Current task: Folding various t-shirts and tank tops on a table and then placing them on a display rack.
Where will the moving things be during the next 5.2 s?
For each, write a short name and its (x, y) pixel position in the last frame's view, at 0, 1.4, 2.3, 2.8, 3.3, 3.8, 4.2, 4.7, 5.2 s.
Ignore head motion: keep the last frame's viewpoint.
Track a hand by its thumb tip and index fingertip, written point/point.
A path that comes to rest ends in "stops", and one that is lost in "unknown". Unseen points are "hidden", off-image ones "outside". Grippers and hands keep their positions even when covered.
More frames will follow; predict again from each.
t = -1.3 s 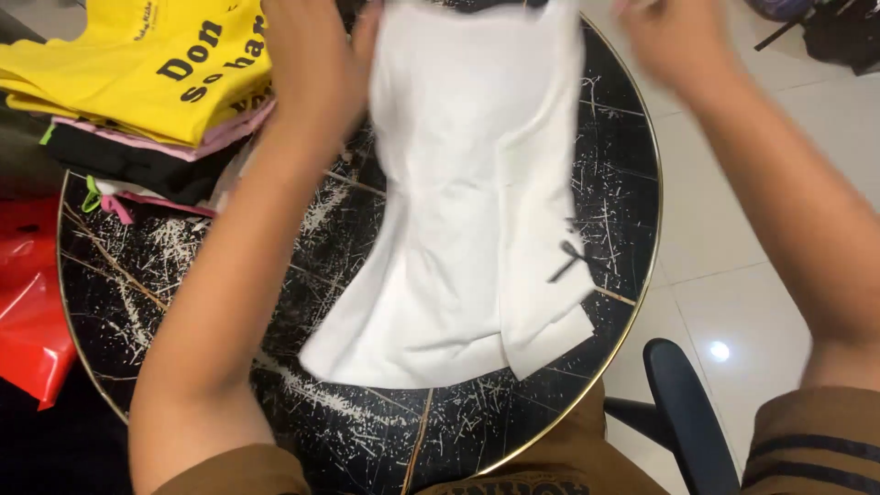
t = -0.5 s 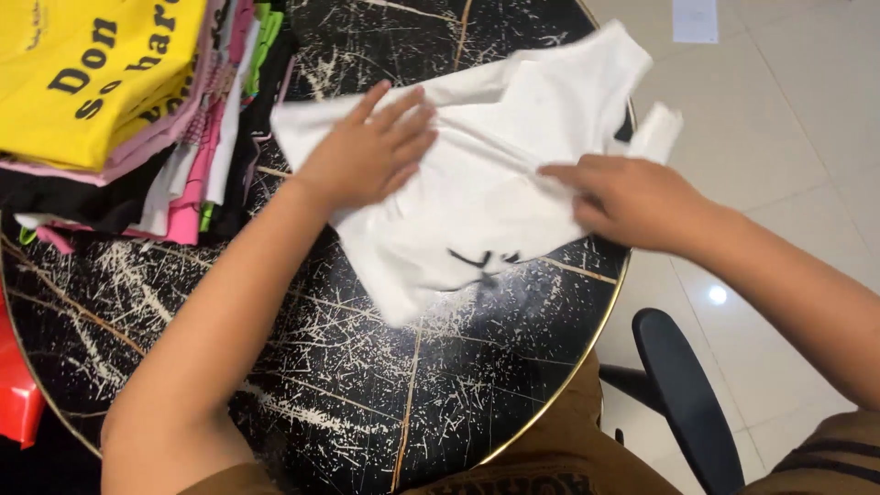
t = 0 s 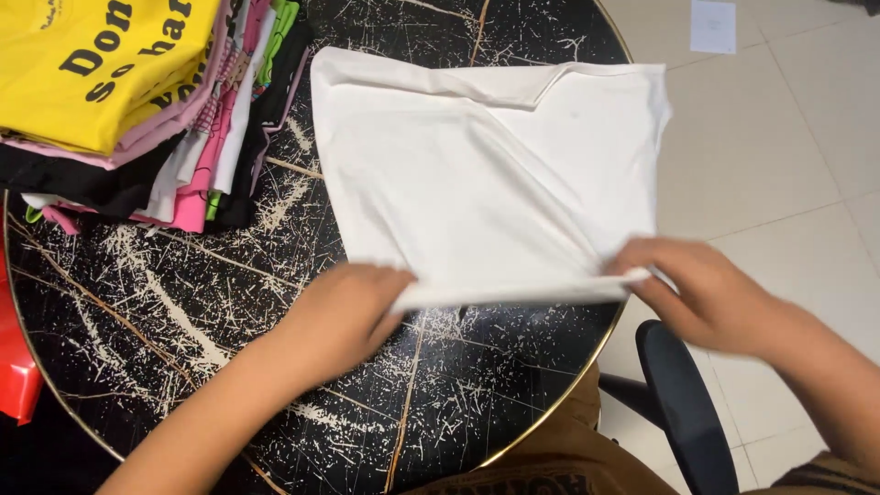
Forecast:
white printed tank top: (488, 179) (479, 177) (475, 172) (481, 175) (483, 176) (475, 175) (463, 182) (459, 192) (468, 201)
left hand: (403, 318)/(415, 296) (330, 335)/(355, 318) (332, 274)/(338, 263) (313, 273)/(328, 257) (313, 269)/(313, 267) (321, 294)/(300, 301) (286, 302)/(263, 320) (279, 292)/(263, 281) (265, 293)/(263, 294)
right hand: (639, 280)/(611, 273) (672, 260)/(668, 259) (641, 277)/(623, 269) (549, 280)/(553, 281) (579, 269)/(581, 245) (664, 321)/(666, 283) (639, 300)/(640, 288) (637, 320)/(641, 303) (644, 322)/(659, 265)

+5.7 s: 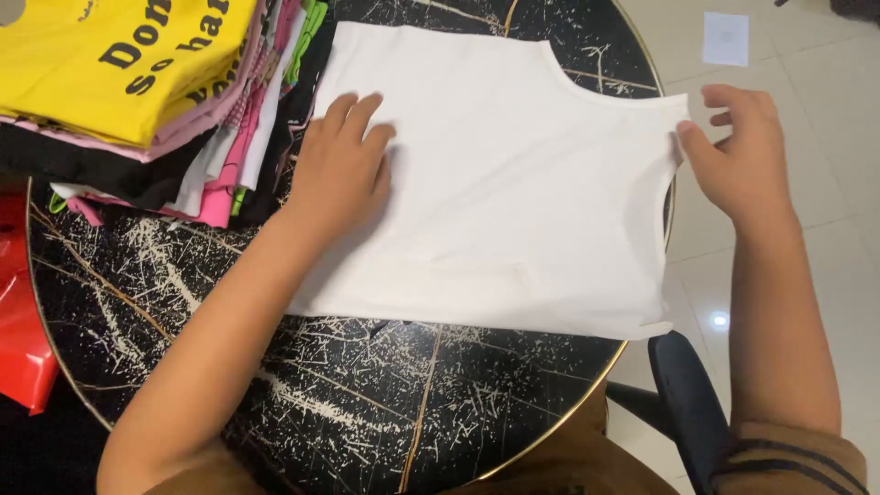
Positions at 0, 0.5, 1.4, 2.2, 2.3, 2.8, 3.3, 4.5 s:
white printed tank top: (488, 186) (489, 200) (479, 217) (502, 193) (502, 191) (498, 192) (496, 190) (505, 225)
left hand: (380, 158)/(383, 132) (387, 69)/(399, 54) (347, 167)/(351, 148) (362, 96)/(365, 86) (357, 93)/(362, 82) (349, 158)/(356, 145) (339, 164)/(328, 147) (469, 341)/(454, 337)
right hand: (687, 132)/(701, 98) (683, 120)/(681, 118) (693, 132)/(683, 126) (675, 64)/(675, 62) (672, 52)/(682, 43) (537, 133)/(532, 124) (500, 114)/(485, 92) (440, 82)/(442, 79)

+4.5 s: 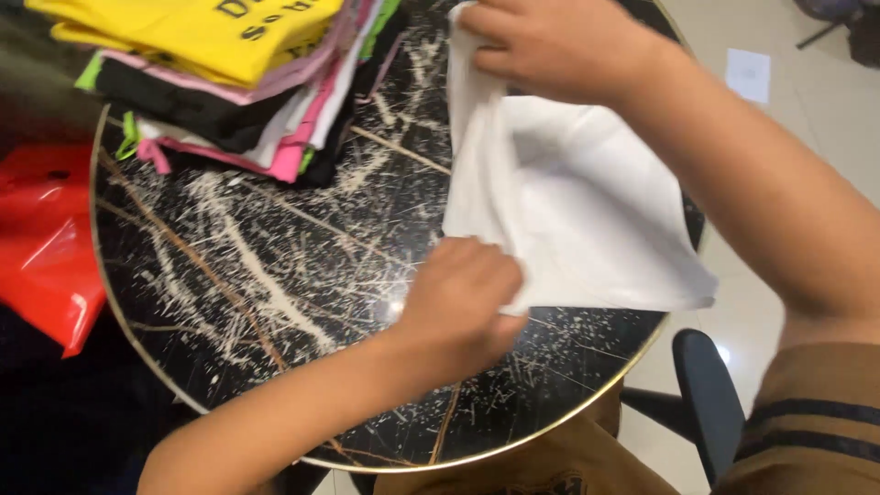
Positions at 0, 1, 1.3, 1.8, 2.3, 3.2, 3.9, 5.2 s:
white printed tank top: (557, 199) (600, 198) (605, 200) (637, 262) (540, 272) (536, 260) (527, 258) (512, 268)
left hand: (513, 306)/(503, 297) (667, 322)/(677, 328) (649, 319)/(697, 327) (519, 326)/(529, 316) (411, 246)/(402, 225) (398, 226)/(378, 234) (395, 222)/(384, 232) (386, 220)/(377, 226)
right hand: (503, 64)/(505, 61) (714, 116)/(677, 112) (737, 119)/(681, 118) (779, 163)/(770, 174) (617, 149)/(620, 119) (618, 165)/(625, 173) (613, 168)/(621, 175) (602, 193)/(607, 194)

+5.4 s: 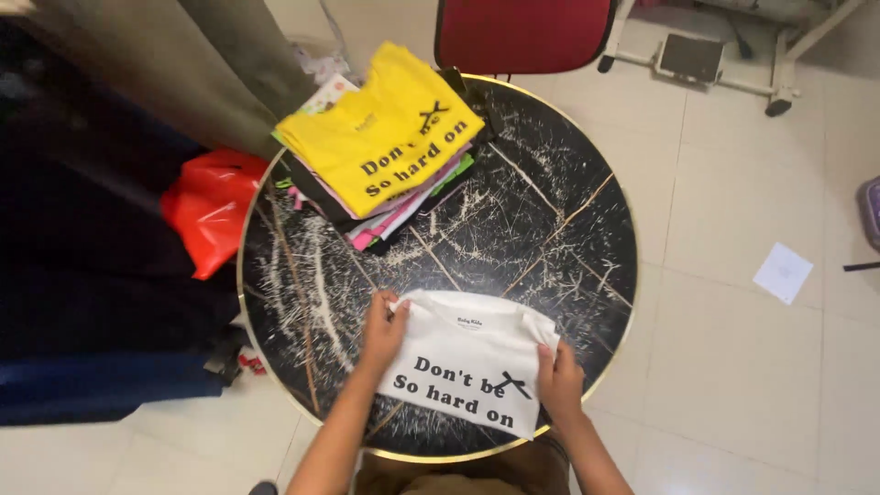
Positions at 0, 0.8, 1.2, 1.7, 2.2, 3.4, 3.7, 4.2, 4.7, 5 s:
white printed tank top: (467, 360) (513, 367) (395, 158) (374, 135) (383, 146) (539, 272) (534, 271) (543, 266) (535, 259) (541, 258)
stack of folded colorful shirts: (382, 144) (382, 144) (382, 144) (396, 165) (395, 165) (552, 253) stops
left hand: (407, 303)/(403, 302) (412, 379)/(395, 382) (286, 171)/(269, 167) (338, 144)/(321, 207) (360, 168)/(372, 215) (551, 347)/(545, 365) (606, 366)/(607, 373) (597, 359)/(594, 372) (609, 345)/(603, 352) (613, 344)/(609, 351)
right hand: (545, 345)/(550, 346) (607, 312)/(600, 306) (458, 81)/(457, 81) (425, 133)/(447, 106) (434, 133)/(444, 140) (607, 205)/(604, 189) (632, 221)/(628, 223) (599, 197)/(602, 202) (610, 186)/(610, 188) (621, 190)/(615, 187)

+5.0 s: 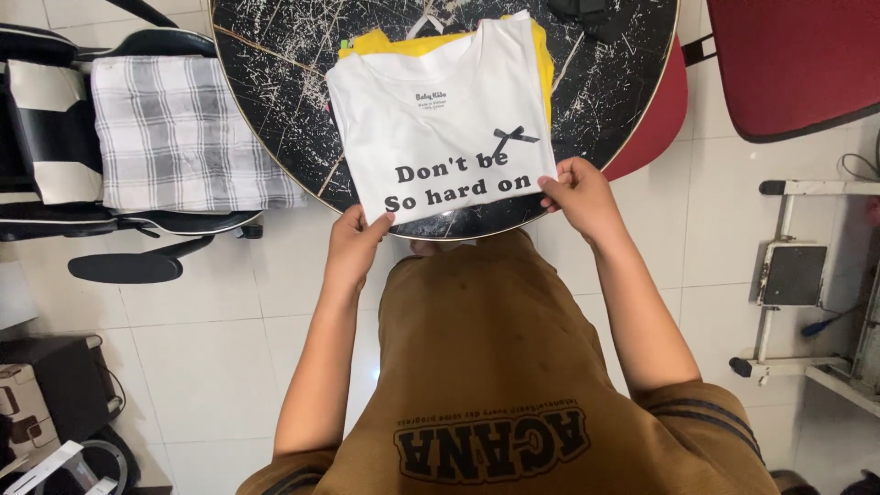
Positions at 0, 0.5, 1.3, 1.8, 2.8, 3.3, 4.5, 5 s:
white printed tank top: (443, 124) (439, 124) (444, 106) (439, 107) (450, 97) (451, 94) (454, 104) (454, 105)
stack of folded colorful shirts: (451, 113) (451, 113) (451, 113) (451, 113) (452, 145) (451, 146) (452, 136) (449, 138)
left hand: (388, 217)/(383, 217) (392, 185)/(390, 193) (382, 170)/(367, 166) (395, 175)/(381, 175) (418, 164)/(408, 172) (414, 145)/(404, 152) (407, 163)/(396, 165) (416, 161)/(405, 167)
right hand: (541, 181)/(547, 178) (515, 169)/(524, 170) (539, 152)/(544, 139) (514, 157)/(530, 158) (532, 119)/(529, 133) (526, 108)/(529, 122) (517, 146)/(542, 140) (522, 136)/(546, 126)

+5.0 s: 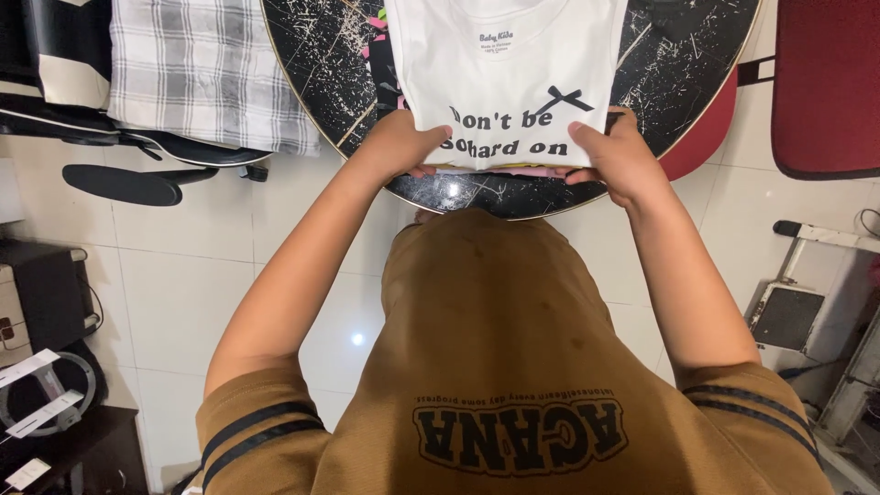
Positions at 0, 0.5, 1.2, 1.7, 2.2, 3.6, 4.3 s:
left hand: (451, 129)/(436, 133) (450, 137)/(425, 150) (469, 124)/(452, 114) (431, 127)/(423, 110) (447, 132)/(434, 125) (441, 131)/(429, 119) (428, 137)/(411, 126)
right hand: (569, 124)/(594, 118) (579, 138)/(599, 131) (561, 127)/(586, 135) (579, 129)/(591, 130) (580, 139)/(595, 139) (580, 123)/(576, 129) (570, 123)/(571, 123)

